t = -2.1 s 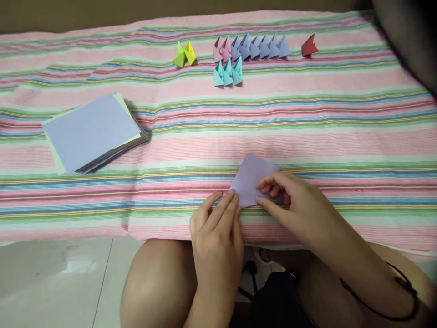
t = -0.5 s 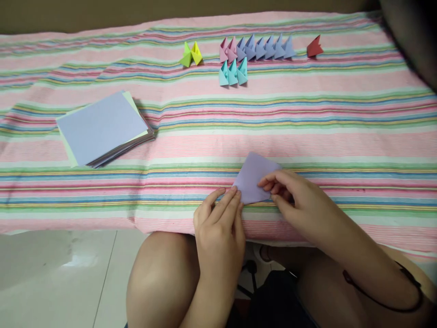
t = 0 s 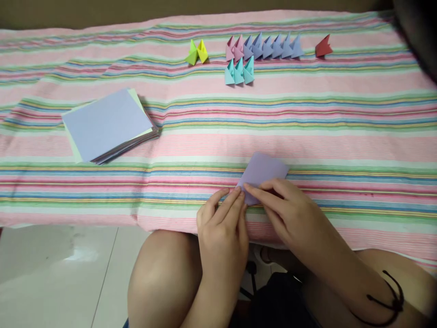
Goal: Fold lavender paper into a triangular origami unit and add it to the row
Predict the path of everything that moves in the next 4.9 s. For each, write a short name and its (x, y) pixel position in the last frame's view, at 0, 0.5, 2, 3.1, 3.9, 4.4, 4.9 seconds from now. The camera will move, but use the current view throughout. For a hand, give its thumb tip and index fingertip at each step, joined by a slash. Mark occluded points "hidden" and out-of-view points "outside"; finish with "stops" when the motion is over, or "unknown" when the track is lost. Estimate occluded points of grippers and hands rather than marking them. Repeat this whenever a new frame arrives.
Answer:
folded lavender paper: (262, 174) (257, 178) (257, 180) (257, 180) (258, 181) (257, 181) (253, 182)
left hand: (242, 207)/(249, 193) (260, 233)/(261, 208) (263, 254)/(253, 222) (271, 238)/(250, 208) (232, 242)/(217, 215) (217, 259)/(197, 231) (211, 273)/(191, 240)
right hand: (264, 199)/(242, 190) (262, 201)/(244, 188) (264, 201)/(245, 188) (261, 201)/(243, 187) (248, 202)/(242, 186) (235, 205)/(243, 189) (230, 206)/(244, 184)

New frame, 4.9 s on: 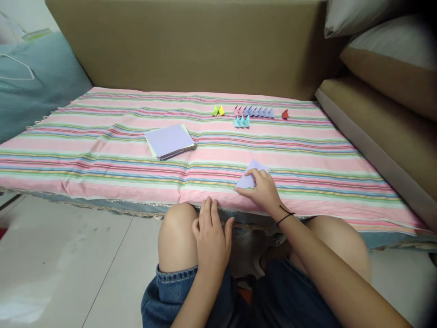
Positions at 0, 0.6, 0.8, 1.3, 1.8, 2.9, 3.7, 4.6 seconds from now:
folded lavender paper: (251, 174) (254, 171) (255, 172) (255, 172) (255, 172) (262, 167) (264, 171) (271, 170)
left hand: (228, 218)/(217, 200) (246, 197)/(249, 188) (244, 198)/(247, 187) (241, 198)/(245, 188) (241, 198)/(245, 188) (249, 157)/(251, 163) (253, 162)/(256, 165) (242, 157)/(242, 162)
right hand: (238, 188)/(246, 177) (248, 194)/(250, 179) (251, 202)/(247, 185) (248, 205)/(245, 187) (252, 206)/(255, 186) (258, 156)/(256, 163) (263, 160)/(260, 168) (272, 156)/(271, 164)

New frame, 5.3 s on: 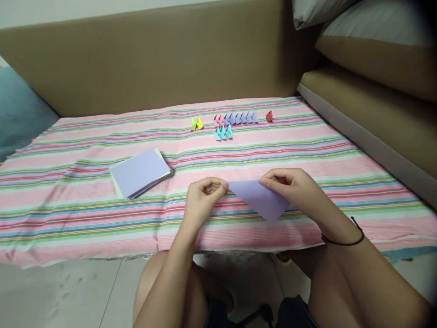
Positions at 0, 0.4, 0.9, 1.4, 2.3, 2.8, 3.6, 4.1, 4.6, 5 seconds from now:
folded lavender paper: (263, 198) (259, 197) (240, 199) (238, 195) (246, 188) (246, 203) (247, 211) (239, 211) (256, 193) (250, 192)
left hand: (229, 184)/(229, 187) (233, 183)/(237, 186) (233, 182)/(229, 181) (241, 189)/(235, 176) (238, 184)/(229, 179) (237, 186)/(238, 187) (245, 196)/(243, 199) (243, 196)/(243, 196) (228, 187)/(226, 189) (235, 187)/(236, 172)
right hand: (261, 180)/(262, 188) (259, 178)/(258, 185) (256, 189)/(243, 179) (253, 203)/(246, 205) (256, 185)/(255, 177) (259, 189)/(246, 187) (248, 195)/(248, 200) (245, 197)/(245, 202) (265, 178)/(266, 186) (260, 182)/(254, 177)

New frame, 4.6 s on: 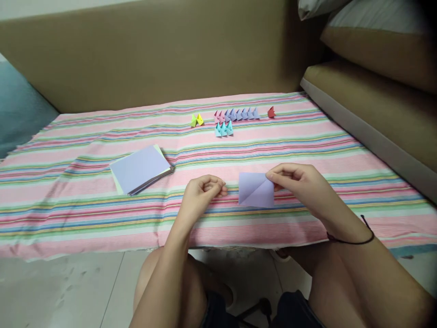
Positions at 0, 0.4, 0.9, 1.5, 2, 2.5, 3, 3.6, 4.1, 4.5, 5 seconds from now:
folded lavender paper: (256, 190) (250, 189) (246, 187) (234, 193) (246, 170) (245, 169) (246, 173) (243, 180) (243, 181) (243, 179) (241, 177)
left hand: (227, 184)/(226, 186) (235, 184)/(236, 169) (239, 186)/(234, 167) (235, 185)/(232, 181) (239, 207)/(236, 172) (236, 184)/(233, 177) (242, 185)/(240, 188) (242, 185)/(241, 178) (241, 185)/(241, 179) (239, 185)/(239, 178) (236, 183)/(236, 177)
right hand: (265, 175)/(266, 182) (260, 179)/(255, 174) (256, 176)/(255, 178) (250, 205)/(237, 191) (258, 185)/(255, 178) (257, 181)/(258, 182) (254, 183)/(261, 181) (251, 189)/(259, 186) (250, 188)/(259, 185) (250, 187)/(249, 185) (254, 182)/(251, 186)

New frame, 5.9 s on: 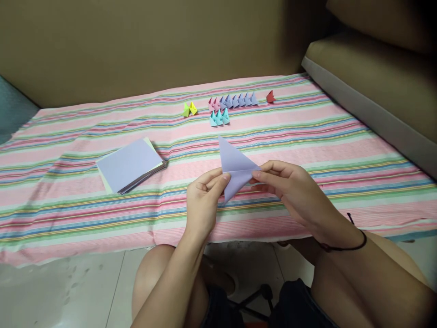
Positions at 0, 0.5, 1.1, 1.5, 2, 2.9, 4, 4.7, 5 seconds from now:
folded lavender paper: (236, 169) (235, 169) (252, 178) (254, 175) (259, 181) (253, 178) (251, 177) (255, 174) (258, 172)
left hand: (231, 174)/(232, 166) (229, 173)/(230, 167) (243, 185)/(242, 174) (244, 183)/(240, 180) (246, 187)/(244, 187) (246, 181)/(239, 176) (230, 172)/(226, 179) (218, 169)/(221, 175) (217, 166)/(224, 167)
right hand: (255, 172)/(256, 177) (260, 165)/(252, 172) (244, 189)/(245, 177) (247, 183)/(246, 176) (246, 185)/(248, 188) (247, 176)/(249, 177) (248, 172)/(251, 176) (251, 171)/(253, 175) (254, 167)/(255, 172)

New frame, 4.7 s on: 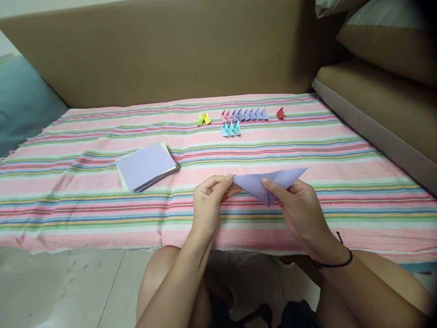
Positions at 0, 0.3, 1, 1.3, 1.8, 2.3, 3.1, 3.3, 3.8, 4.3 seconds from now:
folded lavender paper: (268, 184) (270, 182) (267, 184) (264, 189) (261, 196) stops
left hand: (233, 176)/(235, 181) (233, 173)/(238, 174) (239, 178)/(243, 189) (238, 186)/(236, 189) (239, 202)/(239, 201) (238, 219)/(246, 205) (244, 227)/(248, 207) (244, 228)/(244, 207) (250, 231)/(257, 209) (257, 236)/(268, 211)
right hand: (264, 181)/(264, 184) (266, 178)/(267, 182) (261, 180)/(263, 186) (256, 184)/(259, 189) (256, 195)/(267, 200) (255, 195)/(261, 171) stops

